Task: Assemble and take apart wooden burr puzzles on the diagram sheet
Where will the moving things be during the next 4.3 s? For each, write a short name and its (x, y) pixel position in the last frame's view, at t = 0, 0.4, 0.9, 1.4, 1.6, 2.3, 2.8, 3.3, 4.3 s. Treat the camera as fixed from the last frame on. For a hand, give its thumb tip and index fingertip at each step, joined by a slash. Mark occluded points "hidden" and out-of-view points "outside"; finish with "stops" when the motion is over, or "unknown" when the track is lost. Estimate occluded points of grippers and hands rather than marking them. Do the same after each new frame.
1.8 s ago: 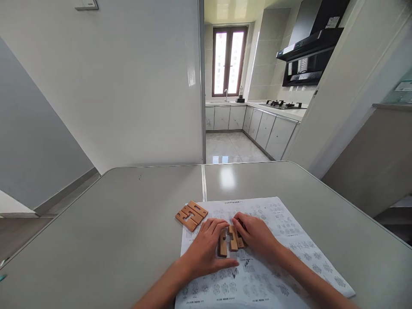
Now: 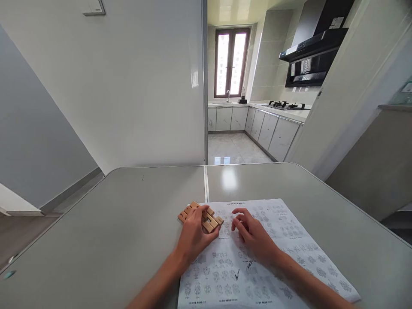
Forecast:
bunch of light wooden notched blocks: (210, 221) (199, 213) (201, 214) (196, 212) stops
left hand: (217, 226)/(211, 209) (205, 215)/(198, 202) (208, 214)/(204, 202) (219, 235)/(221, 235) (219, 236)/(221, 237) (220, 234)/(221, 235) (220, 232)/(222, 233) (221, 231)/(222, 233) (221, 227)/(225, 228)
right hand: (234, 219)/(232, 217) (233, 221)/(230, 219) (233, 222)/(230, 220) (232, 226)/(230, 231) (232, 227)/(229, 231) (235, 226)/(232, 228) (236, 224)/(233, 226) stops

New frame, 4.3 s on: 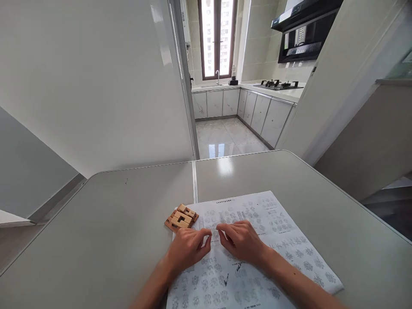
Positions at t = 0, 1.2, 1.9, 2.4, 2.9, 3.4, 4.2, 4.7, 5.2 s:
bunch of light wooden notched blocks: (183, 217) (191, 216) (186, 217) (187, 218) (187, 219) (204, 234) (207, 241) (204, 242) (200, 246)
brown notched wooden slat with dark mark: (171, 225) (171, 225) (171, 225) (171, 225) (171, 225) (171, 225) (171, 225) (176, 229) (181, 232)
left hand: (208, 237)/(212, 238) (197, 220)/(196, 214) (194, 216)/(185, 207) (195, 221)/(188, 209) (195, 222)/(187, 208) (211, 247)/(208, 223) (198, 228)/(201, 220) (185, 220)/(192, 213) (180, 216)/(180, 212)
right hand: (222, 231)/(219, 233) (222, 231)/(219, 234) (224, 233)/(220, 235) (223, 233)/(219, 235) (223, 233)/(219, 235) (225, 228)/(221, 230) (222, 234)/(218, 236) (219, 248)/(213, 246) (221, 256)/(210, 246)

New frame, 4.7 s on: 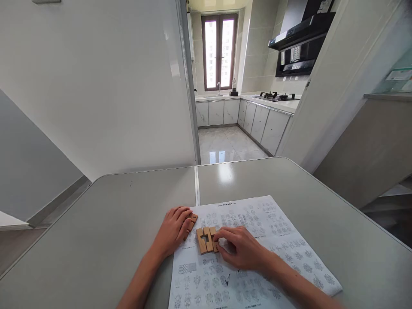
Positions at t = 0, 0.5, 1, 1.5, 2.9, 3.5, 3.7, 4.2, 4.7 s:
bunch of light wooden notched blocks: (207, 239) (204, 241) (202, 240) (202, 240) (202, 240) (202, 240) (202, 240) (202, 240) (206, 231)
brown slotted wooden slat: hidden (185, 215) (185, 217) (185, 217) (180, 212) (206, 208) (216, 207) (242, 203) (237, 206)
brown notched wooden slat with dark mark: (179, 230) (184, 233) (184, 232) (184, 233) hidden hidden hidden (245, 225) (238, 230)
brown notched wooden slat: hidden (186, 224) (186, 224) (186, 224) hidden hidden hidden (239, 211) (234, 217)
left hand: (189, 219)/(195, 214) (184, 216)/(183, 212) (184, 215)/(183, 218) (183, 214)/(181, 219) (183, 213)/(179, 217) (231, 206)/(231, 212) (242, 207)/(240, 202) (235, 216)/(233, 211) (208, 235)/(209, 224)
right hand: (221, 247)/(215, 244) (223, 255)/(213, 244) (222, 253)/(212, 245) (222, 251)/(212, 244) (221, 254)/(211, 247) (236, 213)/(229, 213) (246, 203)/(239, 208) (248, 198)/(244, 209) (242, 202)/(240, 214)

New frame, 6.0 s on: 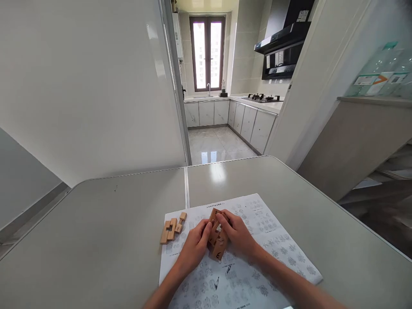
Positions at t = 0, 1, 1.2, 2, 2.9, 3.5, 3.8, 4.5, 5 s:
brown slotted wooden slat: (214, 218) (201, 217) (202, 218) (203, 219) (195, 215) (195, 213) (197, 213) (201, 214) (201, 213)
brown notched wooden slat with dark mark: (220, 247) (219, 246) (218, 246) (217, 246) (208, 217) (209, 217) (210, 217) (212, 221) (211, 221)
brown notched wooden slat: (214, 236) (206, 238) stops
left hand: (214, 223)/(218, 231) (201, 217)/(206, 223) (202, 219)/(206, 223) (203, 221)/(208, 224) (194, 218)/(199, 214) (198, 222)/(195, 207) (200, 225)/(197, 205) (204, 228)/(200, 206) (201, 226)/(200, 206)
right hand: (218, 214)/(221, 226) (217, 217)/(222, 227) (218, 216)/(219, 221) (218, 218)/(219, 214) (216, 219)/(216, 215) (216, 218)/(220, 219) (216, 219)/(220, 221) (214, 226)/(220, 225) (214, 225)/(221, 225)

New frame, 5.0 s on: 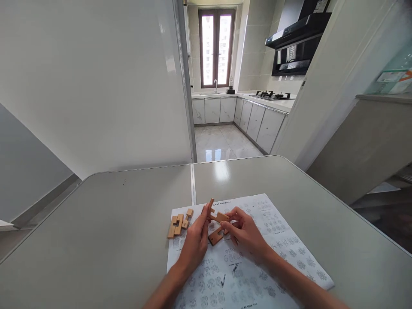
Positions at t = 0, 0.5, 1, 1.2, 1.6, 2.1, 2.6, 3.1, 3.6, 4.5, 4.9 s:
brown slotted wooden slat: (209, 209) (214, 212) (219, 215) (218, 215) (218, 215) (217, 213) (211, 209) (199, 207) (205, 209) (206, 208) (211, 211)
brown notched wooden slat with dark mark: (220, 217) (214, 216) (212, 215) (212, 214) (212, 213) (212, 213) (208, 211) (206, 208) (204, 205) (204, 209) (209, 211)
brown notched wooden slat: (217, 235) (217, 235) (217, 235) (217, 235) (217, 235) (217, 235) (217, 235) (223, 229) (217, 219) (223, 200) (224, 200)
left hand: (209, 222)/(208, 202) (215, 227)/(215, 205) (215, 228)/(218, 210) (213, 226)/(217, 211) (213, 227)/(217, 212) (211, 224)/(216, 214) (206, 217)/(210, 209) (203, 210)/(201, 206) (211, 215)/(206, 208) (213, 218)/(207, 206) (217, 223)/(213, 210)
right hand: (223, 222)/(229, 222) (222, 221)/(228, 224) (220, 222)/(224, 225) (218, 224)/(223, 226) (217, 224)/(225, 228) (218, 224)/(226, 228) (225, 214)/(225, 222) (218, 243)/(217, 230) (214, 237)/(216, 229) (224, 210)/(225, 208) (232, 201)/(227, 204)

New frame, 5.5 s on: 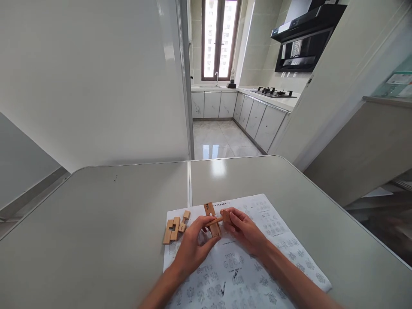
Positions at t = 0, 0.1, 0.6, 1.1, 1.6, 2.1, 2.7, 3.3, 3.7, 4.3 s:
brown slotted wooden slat: (213, 221) (213, 224) (212, 224) (210, 225) (213, 233) (222, 232) (222, 237) (221, 222) (238, 195) (256, 194)
brown notched wooden slat with dark mark: (212, 220) (213, 221) (213, 221) (211, 220) (215, 227) (217, 230) (214, 229) (221, 233) (236, 198) (253, 196)
brown notched wooden slat: (227, 217) (227, 219) (224, 220) (220, 219) (219, 230) (214, 235) (210, 243) (210, 232) (231, 197) (251, 191)
left hand: (218, 237)/(218, 221) (219, 238)/(219, 222) (219, 239)/(218, 222) (213, 233)/(213, 219) (213, 233)/(211, 210) (214, 240)/(211, 211) (224, 252)/(214, 217) (217, 237)/(213, 215) (217, 231)/(213, 212) (216, 233)/(215, 218)
right hand: (230, 212)/(224, 216) (230, 213)/(224, 217) (229, 212)/(220, 218) (226, 214)/(220, 221) (224, 221)/(221, 226) (221, 223)/(220, 229) (220, 228)/(219, 233) (224, 220)/(219, 223) (239, 202)/(241, 203) (253, 197)/(258, 198)

